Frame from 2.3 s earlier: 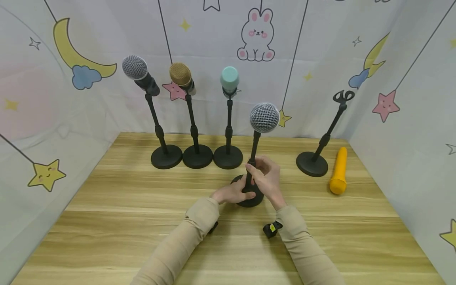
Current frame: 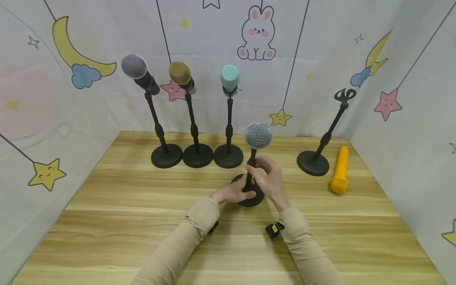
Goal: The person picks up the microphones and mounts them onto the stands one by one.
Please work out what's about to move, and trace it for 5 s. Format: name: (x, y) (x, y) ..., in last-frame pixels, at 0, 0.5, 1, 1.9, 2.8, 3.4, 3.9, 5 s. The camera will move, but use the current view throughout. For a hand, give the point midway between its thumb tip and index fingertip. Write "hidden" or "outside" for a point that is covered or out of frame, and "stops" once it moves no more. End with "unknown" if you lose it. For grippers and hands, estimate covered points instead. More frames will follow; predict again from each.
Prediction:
black microphone with silver mesh head: (258, 135) (258, 135) (258, 135) (258, 135) (258, 135) (258, 135) (267, 124) (273, 107)
black round-base microphone stand: (251, 169) (250, 170) (251, 170) (251, 170) (251, 170) (251, 169) (257, 161) (262, 144)
left hand: (251, 181) (250, 182) (249, 184) (249, 184) (248, 184) (244, 183) (228, 189) unknown

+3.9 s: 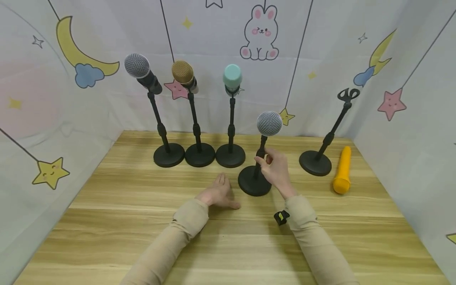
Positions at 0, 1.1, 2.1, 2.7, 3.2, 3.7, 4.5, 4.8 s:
black microphone with silver mesh head: (269, 123) (275, 107) (275, 99) stops
black round-base microphone stand: (259, 161) (264, 143) (265, 136) stops
orange microphone: (343, 171) (343, 171) (343, 171) (343, 171) (343, 171) (343, 171) (360, 171) (361, 172)
right hand: (254, 158) (257, 139) (258, 132) (261, 131) (272, 153) (306, 165) (344, 178) (350, 174)

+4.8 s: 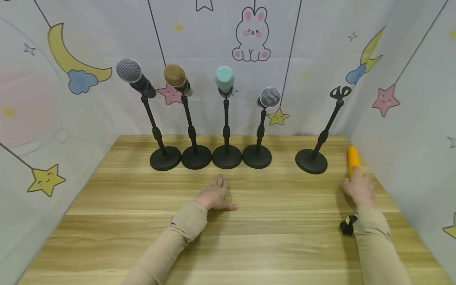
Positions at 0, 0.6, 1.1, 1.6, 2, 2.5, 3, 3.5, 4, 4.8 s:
orange microphone: (356, 169) (371, 165) (380, 177) (375, 183) (373, 182) (376, 178) (365, 173) (351, 168) (333, 163) (322, 154)
black round-base microphone stand: (323, 136) (323, 136) (323, 136) (324, 136) (323, 136) (318, 143) (306, 152) (287, 160) (271, 164) (266, 164)
left hand: (228, 191) (261, 177) (300, 146) (321, 133) (322, 134) (316, 145) (305, 155) (289, 162) (272, 165) (265, 162)
right hand: (345, 171) (366, 168) (378, 174) (372, 181) (370, 181) (371, 178) (362, 173) (348, 167) (331, 161) (315, 148)

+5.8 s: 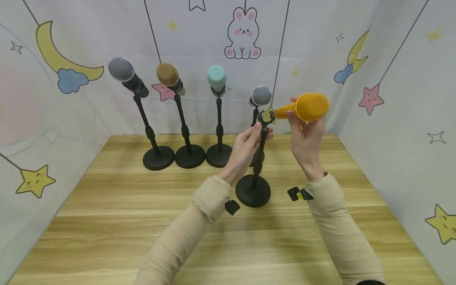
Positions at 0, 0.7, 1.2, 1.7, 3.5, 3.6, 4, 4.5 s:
orange microphone: (304, 108) (291, 98) (288, 98) hidden (277, 112) (277, 114) (279, 116) (280, 117)
left hand: (261, 126) (263, 123) (263, 127) (261, 129) (261, 130) (261, 131) (258, 130) (248, 127)
right hand: (289, 104) (274, 95) (270, 98) unknown

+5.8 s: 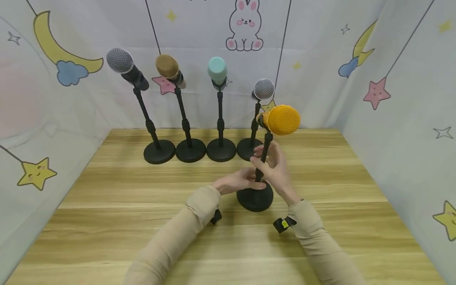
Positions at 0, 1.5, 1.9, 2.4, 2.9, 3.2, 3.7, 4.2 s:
right hand: (253, 148) (251, 166) stops

